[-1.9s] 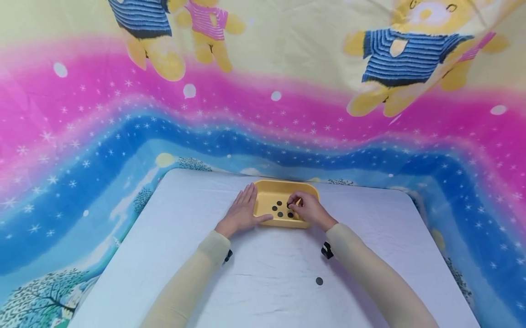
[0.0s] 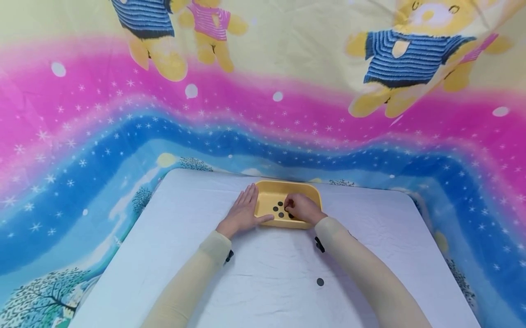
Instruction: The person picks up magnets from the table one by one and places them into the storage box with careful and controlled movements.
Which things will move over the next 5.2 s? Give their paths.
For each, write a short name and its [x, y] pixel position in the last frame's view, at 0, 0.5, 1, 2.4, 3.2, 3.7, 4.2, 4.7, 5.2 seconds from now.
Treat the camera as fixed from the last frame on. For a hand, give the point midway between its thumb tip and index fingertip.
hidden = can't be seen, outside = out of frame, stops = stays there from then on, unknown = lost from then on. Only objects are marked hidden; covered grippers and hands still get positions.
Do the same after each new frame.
right hand: [288, 210] [288, 208] [292, 206] [310, 247] [319, 277] stops

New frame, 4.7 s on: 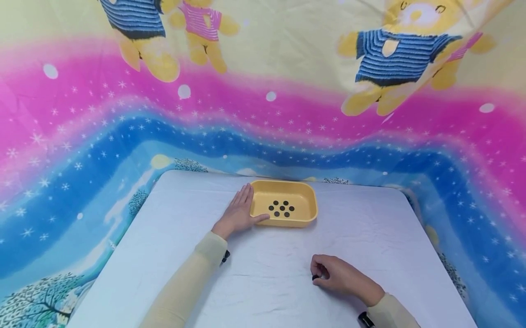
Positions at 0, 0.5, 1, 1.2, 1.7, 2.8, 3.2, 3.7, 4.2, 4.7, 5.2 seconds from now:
small black round magnet: [315, 277] [313, 276] [306, 257] [300, 247] [291, 225] [275, 199] [272, 198] [269, 199] stops
right hand: [317, 281] [315, 278] [309, 259] [304, 250] [294, 227] [277, 200] [275, 198] [272, 199] stops

